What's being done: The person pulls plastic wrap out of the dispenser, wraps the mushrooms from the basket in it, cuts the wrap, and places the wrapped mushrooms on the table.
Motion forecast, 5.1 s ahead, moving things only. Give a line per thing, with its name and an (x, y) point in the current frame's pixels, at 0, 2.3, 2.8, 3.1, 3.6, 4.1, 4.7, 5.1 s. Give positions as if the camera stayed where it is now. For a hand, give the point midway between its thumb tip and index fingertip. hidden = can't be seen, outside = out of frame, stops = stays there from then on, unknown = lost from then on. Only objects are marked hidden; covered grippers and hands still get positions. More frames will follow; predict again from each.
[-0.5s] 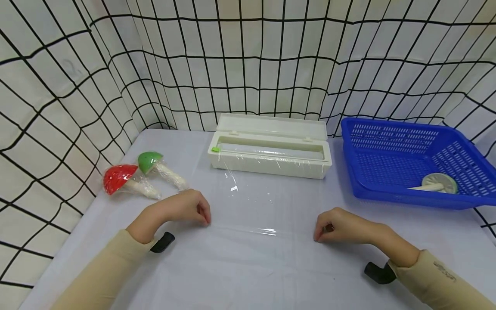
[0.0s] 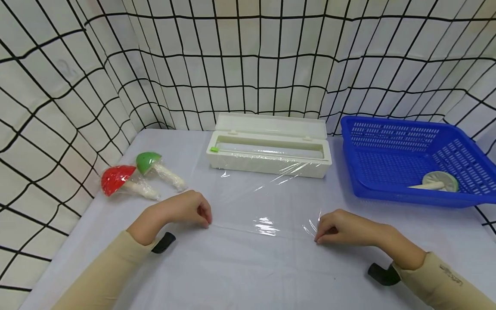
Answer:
green-capped toy mushroom: (436, 183) (436, 183) (434, 176) (433, 173) (432, 169) (430, 155) (418, 145) (404, 146)
left hand: (200, 223) (197, 203) stops

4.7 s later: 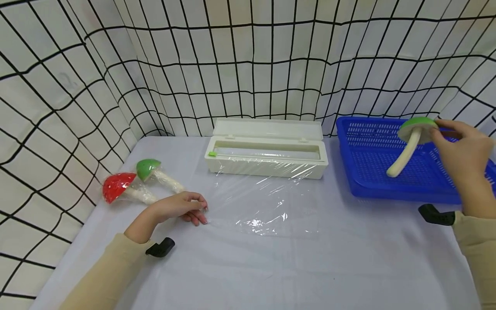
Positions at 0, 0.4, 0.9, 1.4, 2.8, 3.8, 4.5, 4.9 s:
green-capped toy mushroom: (412, 143) (397, 144) (365, 154) (322, 171) (253, 204) (255, 203) (260, 202) (260, 202)
clear plastic wrap sheet: (263, 201) (263, 202) (263, 201) (263, 202) (260, 212) (261, 211) (264, 197) (264, 196)
right hand: (424, 123) (403, 121) (365, 133) (316, 152) (238, 200) (249, 197) (298, 229) (301, 224)

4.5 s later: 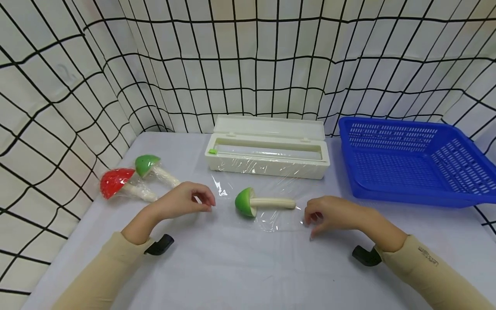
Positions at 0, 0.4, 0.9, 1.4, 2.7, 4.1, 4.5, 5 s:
green-capped toy mushroom: (261, 202) (261, 202) (261, 202) (261, 202) (258, 189) (256, 174) stops
clear plastic wrap sheet: (265, 196) (265, 196) (264, 188) (265, 184) (264, 178) (263, 167) stops
left hand: (204, 208) (204, 208) (210, 196) (228, 185) (240, 188) (236, 169) (237, 170) (239, 176)
right hand: (298, 229) (302, 224) (293, 197) (278, 188) (266, 192) (262, 177) stops

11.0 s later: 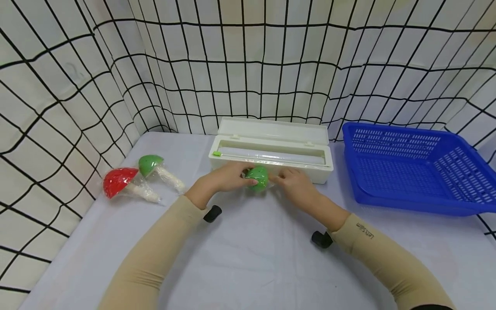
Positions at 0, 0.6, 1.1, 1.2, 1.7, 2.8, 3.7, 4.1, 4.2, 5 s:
green-capped toy mushroom: (263, 178) (263, 179) (263, 180) (263, 180) (264, 180) (261, 174) (258, 169) (258, 169) (258, 170) (258, 174)
clear plastic wrap sheet: (268, 171) (268, 172) (268, 172) (268, 173) (269, 172) (268, 168) (263, 163) (263, 163) (264, 164) (264, 167)
left hand: (249, 179) (249, 181) (250, 181) (250, 181) (250, 179) (252, 178) (242, 170) (242, 172) (242, 173) (243, 177)
right hand: (266, 179) (265, 180) (265, 180) (265, 180) (267, 181) (266, 173) (267, 169) (266, 169) (266, 171) (266, 176)

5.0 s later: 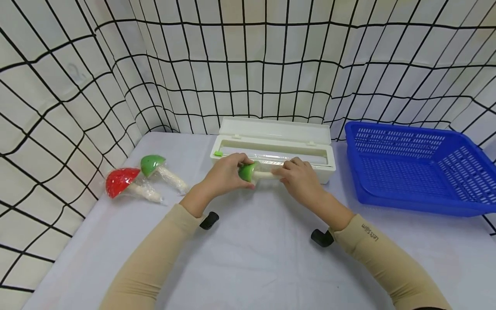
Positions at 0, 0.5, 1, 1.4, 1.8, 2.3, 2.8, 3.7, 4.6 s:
left hand: (244, 177) (245, 178) (245, 179) (245, 180) (245, 181) (246, 181) (247, 181) (245, 183) (235, 179)

